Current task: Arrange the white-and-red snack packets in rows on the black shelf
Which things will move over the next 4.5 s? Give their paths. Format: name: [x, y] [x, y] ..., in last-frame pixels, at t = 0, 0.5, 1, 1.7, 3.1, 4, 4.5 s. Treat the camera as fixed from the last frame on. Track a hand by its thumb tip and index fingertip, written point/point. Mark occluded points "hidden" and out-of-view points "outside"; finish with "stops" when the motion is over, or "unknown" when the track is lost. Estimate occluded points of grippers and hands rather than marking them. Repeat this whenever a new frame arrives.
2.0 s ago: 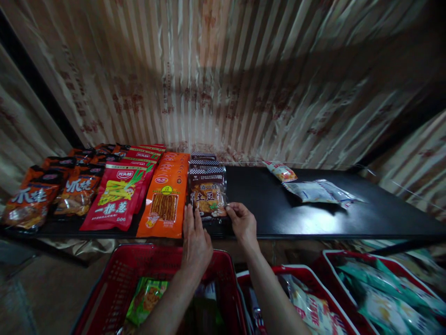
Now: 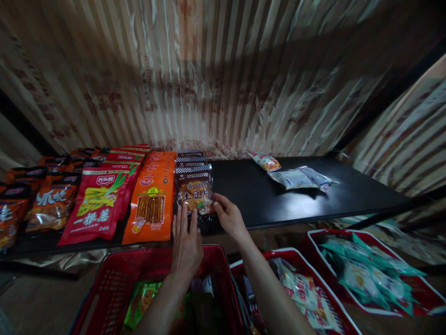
left hand: [194, 230]/[196, 209] [194, 228]/[196, 210] [195, 229]/[196, 209] [193, 228]/[196, 209] [203, 240]/[206, 217] [201, 247]/[202, 223] [198, 243]/[198, 221]
right hand: [215, 202]/[212, 194] [219, 191]/[216, 185] [212, 188]/[212, 186] unknown

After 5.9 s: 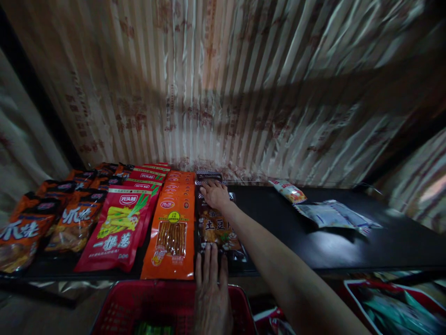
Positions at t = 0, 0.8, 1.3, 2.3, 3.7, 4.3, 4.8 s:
left hand: [224, 283]/[226, 256] [228, 296]/[231, 270] [228, 308]/[228, 277] [181, 322]/[181, 277] [181, 309]/[179, 270] [179, 311]/[177, 267] [179, 313]/[180, 268]
right hand: [202, 188]/[202, 185] [249, 231]/[247, 219] [247, 249]/[244, 234] [218, 319]/[209, 285] [154, 245]/[160, 220] [154, 242]/[160, 218] [159, 241]/[161, 219]

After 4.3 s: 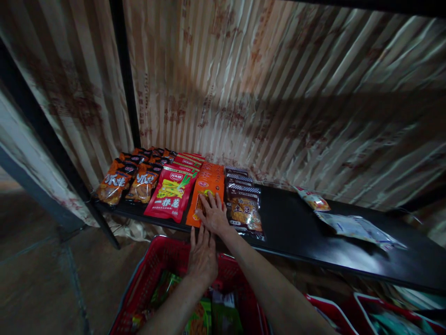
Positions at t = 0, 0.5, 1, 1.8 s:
left hand: [216, 255]/[213, 230] [217, 256]/[217, 231] [213, 255]/[216, 231] [216, 257]/[227, 243]
right hand: [197, 210]/[201, 195] [200, 210]/[201, 196] [200, 210]/[201, 196] [227, 235]/[223, 217]

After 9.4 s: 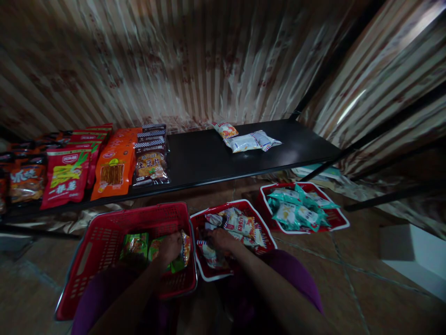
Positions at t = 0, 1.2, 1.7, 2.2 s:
large red shopping basket: [131, 256] [131, 256] [131, 256] [120, 249]
small orange snack packet: [185, 248] [172, 241] hidden hidden
left hand: [184, 245]/[181, 239] [175, 240]/[172, 236] unknown

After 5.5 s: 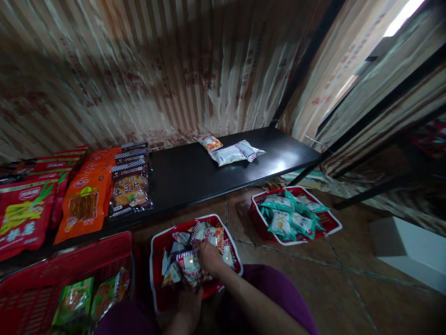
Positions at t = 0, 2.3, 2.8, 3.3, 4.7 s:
white-and-red snack packet: [202, 234] [200, 223] [196, 209] [186, 199] [186, 179]
left hand: [195, 303]/[202, 289] [190, 221]/[190, 216] [193, 217]/[183, 202] [184, 205]/[177, 198] [182, 183]/[179, 182]
right hand: [201, 254]/[194, 249] [204, 199]/[203, 201] [204, 186]/[204, 189] [202, 186]/[200, 180] [195, 195]/[196, 188]

